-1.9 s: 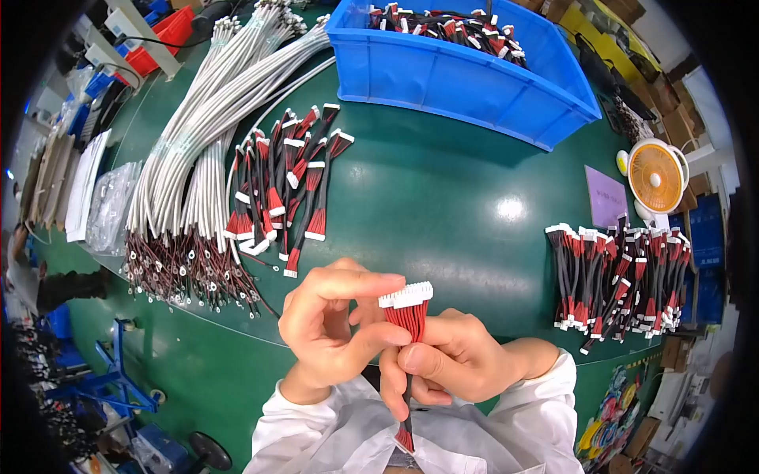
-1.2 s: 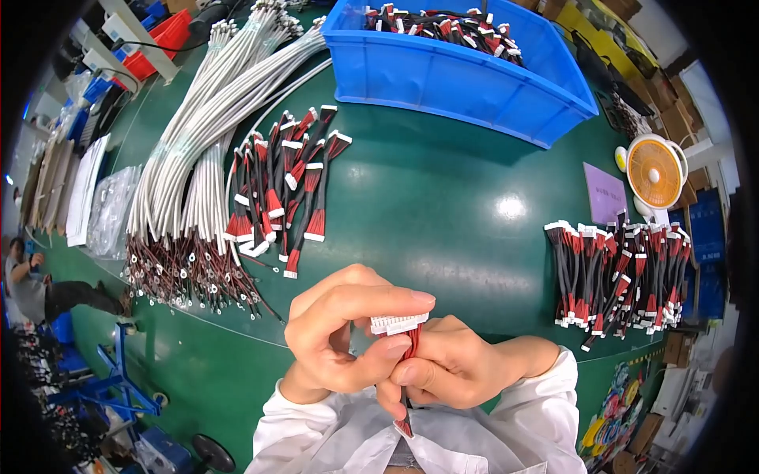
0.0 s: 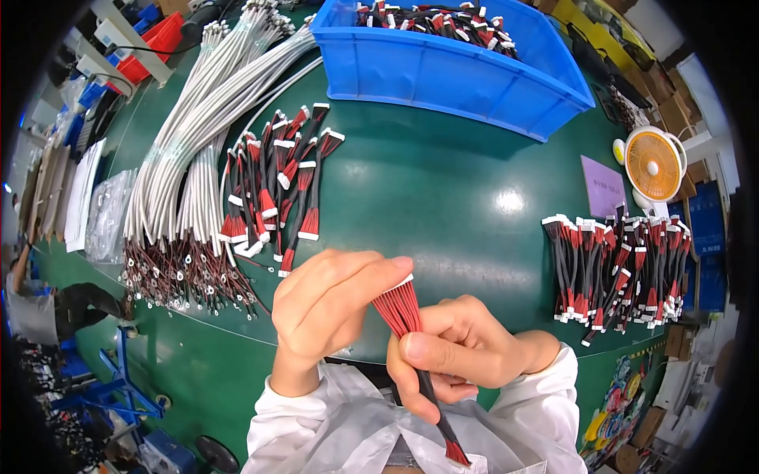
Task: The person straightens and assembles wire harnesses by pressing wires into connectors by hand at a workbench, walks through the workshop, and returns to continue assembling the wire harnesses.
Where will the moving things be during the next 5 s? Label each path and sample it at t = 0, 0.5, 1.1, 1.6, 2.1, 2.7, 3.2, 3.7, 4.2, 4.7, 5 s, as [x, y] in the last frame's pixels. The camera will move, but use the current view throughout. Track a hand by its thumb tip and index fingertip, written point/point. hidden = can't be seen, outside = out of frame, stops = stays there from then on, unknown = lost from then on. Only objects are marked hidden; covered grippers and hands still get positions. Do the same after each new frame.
red and black wire harness with white connectors: [423, 374] [408, 381] [401, 384] [401, 386] [397, 302] [385, 267] [387, 264] [386, 267] [392, 263] [420, 240] [450, 226]
left hand: [373, 277]/[396, 255] [371, 284]/[403, 271] [385, 287]/[403, 276] [394, 286]/[399, 278] [379, 301]/[375, 266] [385, 305]/[395, 306] [374, 310]/[403, 297] [389, 303]/[404, 303] [377, 300]/[403, 293] [416, 293]/[383, 250] [332, 212]/[313, 203]
right hand: [412, 335]/[417, 389] [404, 370]/[396, 389] [398, 380]/[400, 388] unknown

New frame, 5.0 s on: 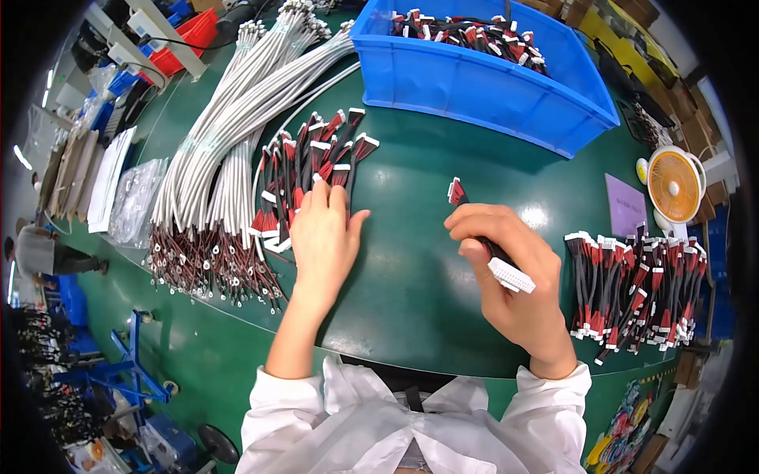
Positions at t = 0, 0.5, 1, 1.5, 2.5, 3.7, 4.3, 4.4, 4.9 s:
red and black wire harness with white connectors: [480, 233] [471, 239] [398, 268] [436, 339] [429, 366] [449, 370] [440, 378] [438, 380] [457, 365]
red and black wire harness with white connectors: [350, 185] [382, 203] [403, 212] stops
left hand: [365, 215]/[347, 204] [382, 217]/[371, 219] [382, 181]/[390, 165] [450, 275]/[437, 231] [437, 320]/[436, 266] [402, 275]/[439, 253] [432, 289]/[455, 276] [441, 294]/[458, 280] [438, 274]/[452, 255]
right hand: [472, 264]/[472, 237] [445, 268]/[467, 252] [419, 323]/[412, 317] [424, 327]/[419, 357] [424, 365]/[422, 381] [450, 344]/[447, 391] [431, 386]/[429, 400] [428, 390]/[428, 401] [460, 347]/[456, 394]

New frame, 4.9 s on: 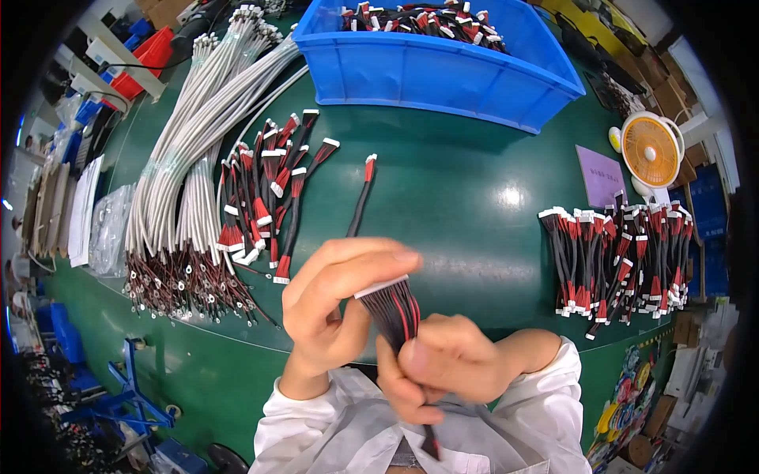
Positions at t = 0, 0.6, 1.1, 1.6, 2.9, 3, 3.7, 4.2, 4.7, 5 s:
red and black wire harness with white connectors: [414, 370] [380, 340] [389, 355] [392, 369] [392, 382] [400, 367] [400, 378] [399, 382] stops
left hand: [387, 275]/[395, 254] [354, 283]/[342, 263] [358, 313]/[319, 263] [374, 325]/[329, 295] [353, 323]/[352, 290] [356, 298]/[361, 268] [353, 284]/[382, 261] [364, 285]/[388, 268] [375, 287]/[390, 269] [377, 287]/[391, 272]
right hand: [411, 353]/[419, 398] [363, 324]/[371, 345] [382, 334]/[383, 372] [395, 359]/[398, 387] [385, 374]/[389, 393] [399, 351]/[397, 387] [400, 355]/[397, 402] [398, 368]/[394, 408] [397, 376]/[398, 407] [398, 376]/[397, 409]

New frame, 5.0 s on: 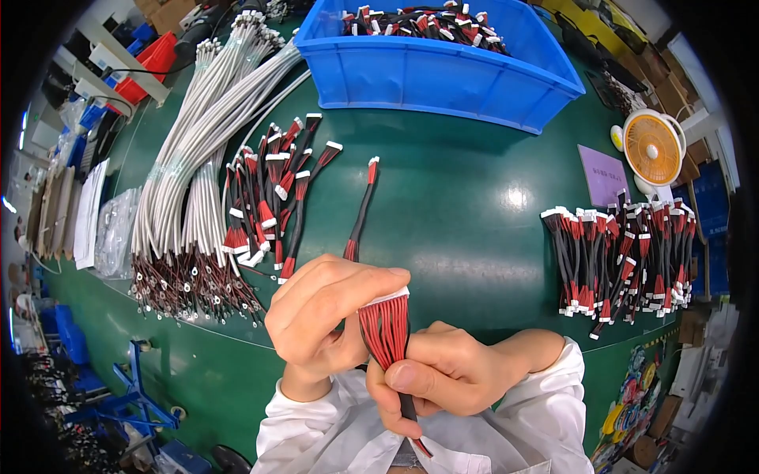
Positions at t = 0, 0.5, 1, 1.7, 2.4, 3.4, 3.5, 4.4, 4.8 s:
red and black wire harness with white connectors: [401, 382] [400, 290] [393, 268] [392, 271] [395, 270] [451, 234] [460, 232] [466, 250] [469, 257]
left hand: [378, 286]/[390, 270] [383, 319]/[381, 288] [369, 314]/[394, 301] [374, 322]/[397, 310] [371, 315]/[395, 312] [382, 228]/[387, 200] [382, 228]/[389, 209] [388, 237]/[383, 218] [375, 235]/[373, 258]
right hand: [397, 372]/[397, 406] [384, 299]/[383, 285] [396, 288]/[387, 277] [392, 296]/[387, 285] [401, 291]/[390, 282] [522, 233]/[502, 239] [538, 221]/[514, 221] [536, 251]/[519, 244] [549, 242]/[518, 243]

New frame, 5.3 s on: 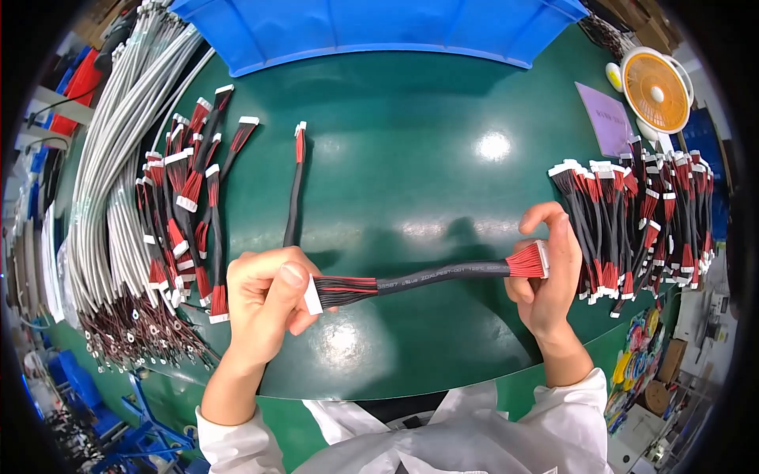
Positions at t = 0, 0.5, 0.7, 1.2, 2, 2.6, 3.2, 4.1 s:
red and black wire harness with white connectors: [429, 276] [492, 177] [608, 213] hidden hidden hidden hidden hidden
red and black wire harness with white connectors: [294, 210] [294, 210] [300, 215] [412, 283] [402, 361] [411, 362] [406, 368] [416, 386]
left hand: [296, 258]/[318, 300] [326, 235]/[289, 201] [305, 241]/[284, 232] [399, 325]/[407, 319] [388, 327]/[377, 274] [399, 343]/[378, 296] [396, 347]/[409, 298] [366, 318]/[403, 290]
right hand: [567, 215]/[524, 230] [541, 238]/[545, 208] [617, 266]/[626, 250] [501, 286]/[476, 253] [401, 355]/[378, 378] [405, 362]/[401, 377] [402, 373]/[404, 384] [410, 373]/[414, 407]

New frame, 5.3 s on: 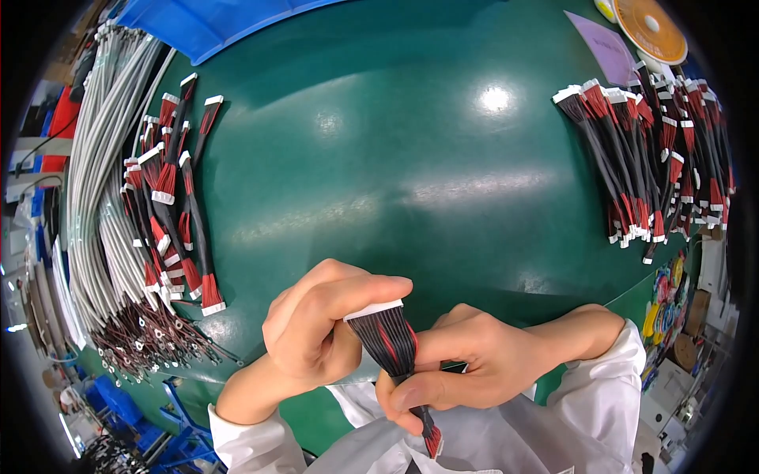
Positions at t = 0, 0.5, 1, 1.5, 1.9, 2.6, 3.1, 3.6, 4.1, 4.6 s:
red and black wire harness with white connectors: [409, 386] [432, 348] [406, 356] [400, 365] [402, 359] [404, 373] [405, 374] [408, 370] [413, 380] [407, 392]
left hand: [396, 310]/[387, 280] [372, 298]/[390, 272] [373, 302]/[368, 269] [397, 327]/[372, 290] [399, 320]/[374, 291] [403, 328]/[415, 294] [400, 326]/[408, 294] [386, 319]/[409, 284] [359, 285]/[396, 255] [347, 308]/[396, 277]
right hand: [402, 402]/[398, 409] [415, 349]/[450, 390] [402, 334]/[394, 370] [394, 353]/[393, 387] [395, 348]/[398, 377] [401, 372]/[400, 382] [399, 374]/[401, 384] [399, 361]/[404, 381] [401, 357]/[409, 407] [396, 382]/[410, 412]

